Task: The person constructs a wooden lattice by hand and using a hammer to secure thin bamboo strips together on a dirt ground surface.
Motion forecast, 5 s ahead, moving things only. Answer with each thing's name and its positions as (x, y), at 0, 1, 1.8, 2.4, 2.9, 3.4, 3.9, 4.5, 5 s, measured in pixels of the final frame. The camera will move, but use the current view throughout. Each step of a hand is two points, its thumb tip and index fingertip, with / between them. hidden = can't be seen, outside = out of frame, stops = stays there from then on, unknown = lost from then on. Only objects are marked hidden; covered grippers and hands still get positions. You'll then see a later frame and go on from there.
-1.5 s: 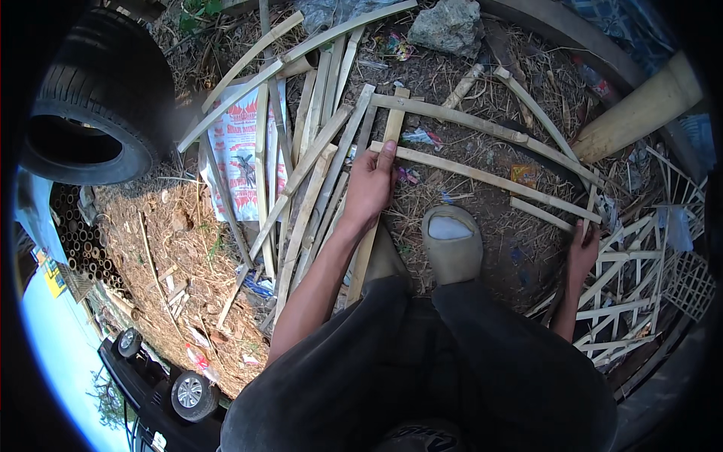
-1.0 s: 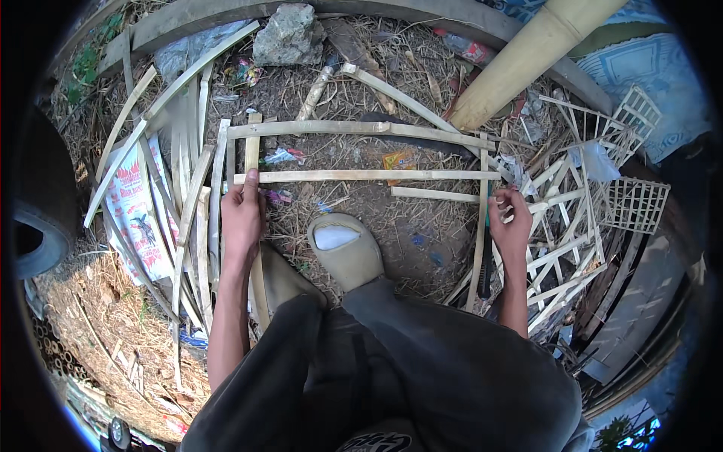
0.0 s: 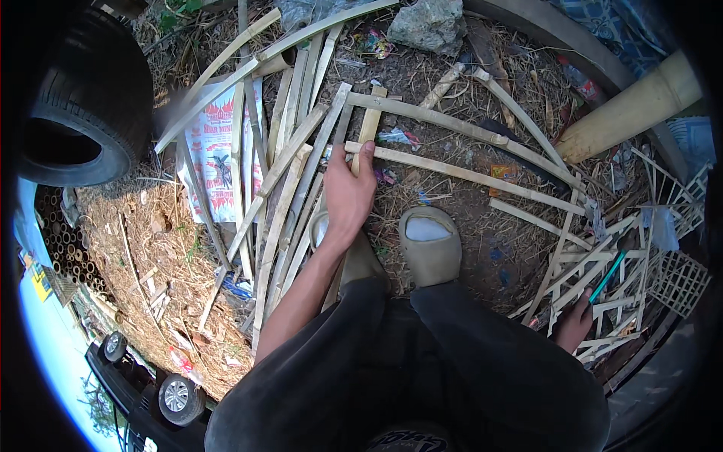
claw hammer with teal handle: (606, 279) (410, 134) (408, 136) (415, 135) (414, 138) (420, 144) (421, 145) stops
small nail: hidden hidden hidden (227, 180) (348, 126) (362, 142) hidden hidden hidden
left hand: (371, 144)/(358, 154) (381, 141)/(359, 135) (230, 177)/(221, 178) (226, 181)/(221, 179) (342, 134)/(340, 122) (354, 150)/(355, 139) (367, 144)/(367, 137) stops
right hand: (589, 289)/(573, 304) (427, 180)/(444, 187) (422, 171)/(438, 182) (427, 172)/(441, 187) (426, 175)/(440, 191) (427, 185)/(440, 195) (425, 184)/(437, 197) (424, 182)/(434, 198) (426, 181)/(428, 195)

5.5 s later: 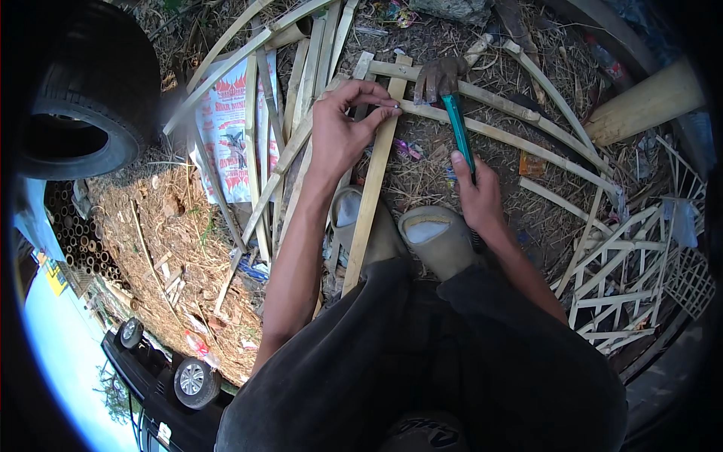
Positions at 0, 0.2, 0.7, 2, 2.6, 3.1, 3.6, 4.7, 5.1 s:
claw hammer with teal handle: (455, 119) (458, 118) (457, 118) (489, 96) (505, 98) (499, 103) (493, 97) (496, 98) (501, 100)
thin bamboo strip: (508, 138) (506, 137) (507, 139) (501, 144) stops
small nail: (399, 105) (394, 102) (395, 106) (385, 109) (398, 106) (395, 108) (385, 111) (391, 109) (394, 109)
left hand: (392, 111)/(386, 97) (389, 107)/(381, 94) (391, 109)/(381, 98) (385, 111)/(374, 96) (392, 108)/(374, 96) (389, 110)/(372, 100) (374, 113)/(363, 106) (387, 114)/(371, 105) (389, 113)/(373, 104)
right hand: (453, 156)/(455, 176) (455, 156)/(457, 179) (455, 158)/(457, 180) (492, 141)/(510, 145) (495, 142)/(509, 141) (490, 149)/(509, 154) (482, 145)/(504, 152) (490, 147)/(503, 142) (495, 142)/(512, 140)

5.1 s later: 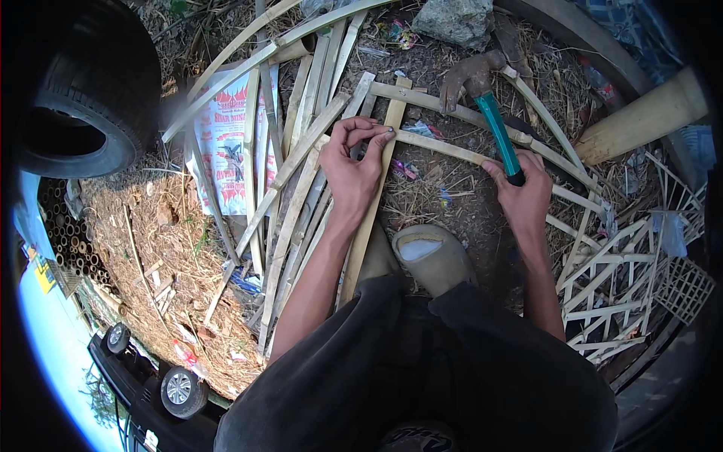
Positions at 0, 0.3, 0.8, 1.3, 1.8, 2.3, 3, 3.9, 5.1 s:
claw hammer with teal handle: (495, 122) (491, 151) (448, 167) (479, 146) (502, 134) (499, 132) (448, 172) (436, 178) (495, 155)
thin bamboo strip: (490, 164) (486, 158) (489, 159) (491, 157) (484, 172) (483, 169) (486, 168) (484, 160) (491, 148)
right hand: (488, 163)/(504, 161) (492, 196)/(479, 222) (470, 201)/(465, 240) (460, 189)/(464, 181) (483, 169)/(486, 166) (498, 168)/(486, 198) (468, 200)/(472, 246) (456, 205)/(460, 241) (502, 184)/(490, 222)

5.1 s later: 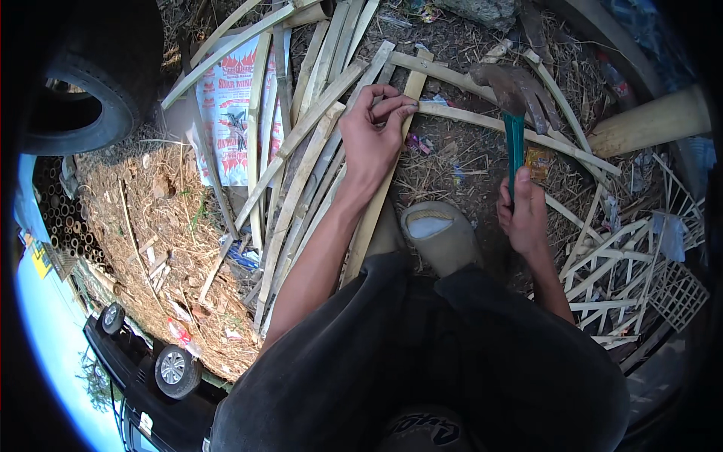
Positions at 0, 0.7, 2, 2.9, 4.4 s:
claw hammer with teal handle: (515, 136) (501, 113) (512, 132) (493, 152) (504, 110)
wide yellowish bamboo strip: (382, 183) (382, 183) (382, 183) (382, 183) (405, 152)
small nail: (417, 104) (423, 83) (427, 90) (430, 86) hidden
left hand: (407, 106)/(394, 94) (409, 86)/(402, 72) (418, 94)/(404, 82) (419, 91)/(405, 78) (428, 107)/(411, 83)
right hand: (522, 165)/(505, 203) (507, 144)/(492, 180) (509, 162)/(501, 188) (504, 172)/(493, 209) (518, 143)/(522, 136)

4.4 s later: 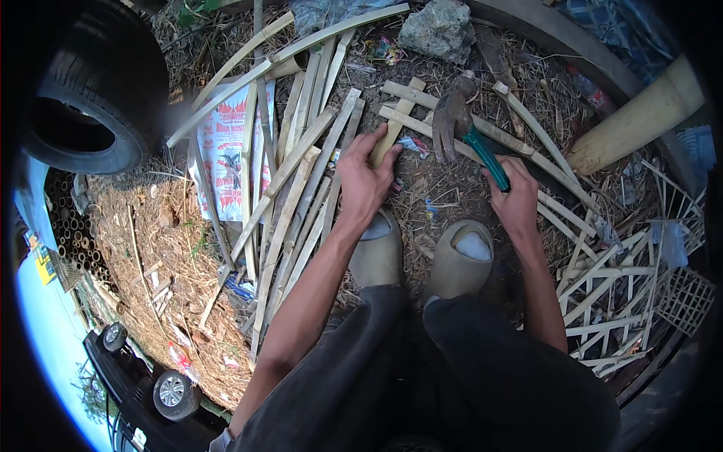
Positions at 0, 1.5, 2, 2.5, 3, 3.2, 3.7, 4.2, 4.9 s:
claw hammer with teal handle: (474, 142) (485, 153) (496, 148) (501, 150) (500, 150) (501, 151) stops
thin bamboo strip: (493, 165) (486, 182) (487, 181) (483, 191) (483, 191) (484, 191) (491, 193) stops
small nail: hidden hidden hidden hidden hidden (384, 142) (393, 142) (407, 142) (407, 145)
left hand: (398, 147)/(383, 125) (417, 63)/(410, 59) (369, 148)/(365, 145) (387, 162)/(380, 156) (374, 146)/(373, 144) (373, 143)/(371, 141) (386, 148)/(387, 139) (401, 148)/(404, 141) (399, 151)/(400, 143)
right hand: (491, 174)/(494, 166) (475, 185)/(491, 180) (481, 181)/(500, 192) (476, 190)/(492, 198) (477, 189)/(492, 199) (478, 188)/(492, 200) (487, 191)/(502, 204) stops

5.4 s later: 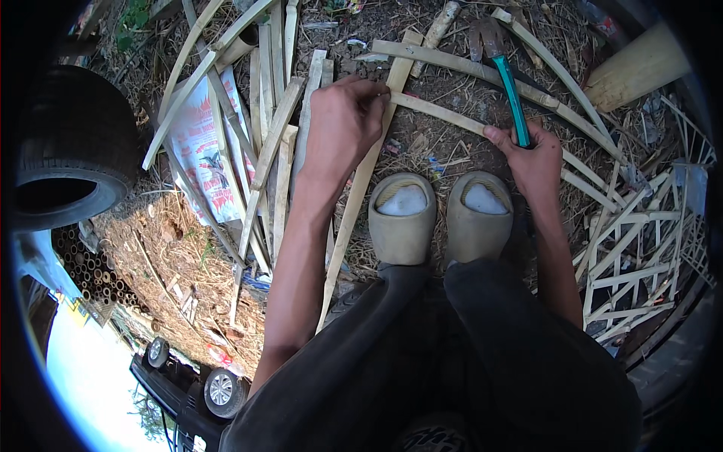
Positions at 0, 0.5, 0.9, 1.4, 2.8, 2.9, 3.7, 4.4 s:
claw hammer with teal handle: (507, 85) (514, 87) (536, 111) (512, 111) (454, 144) (454, 143) (467, 74) (444, 63)
thin bamboo strip: (497, 136) (497, 135) (462, 142) (505, 139) (500, 131) (500, 131) (497, 122) (486, 117)
left hand: (382, 97)/(382, 88) (396, 103)/(391, 88) (394, 101)/(387, 86) (399, 102)/(392, 86) (398, 104)/(395, 90) (399, 104)/(395, 89) (409, 108)/(405, 87) (368, 95)/(357, 90)
right hand: (488, 129)/(509, 147) (492, 130)/(516, 149) (527, 145)/(531, 164) (512, 154)/(528, 150) (474, 167)/(480, 206) (473, 164)/(479, 202) (455, 120)/(477, 120) (442, 109)/(458, 102)

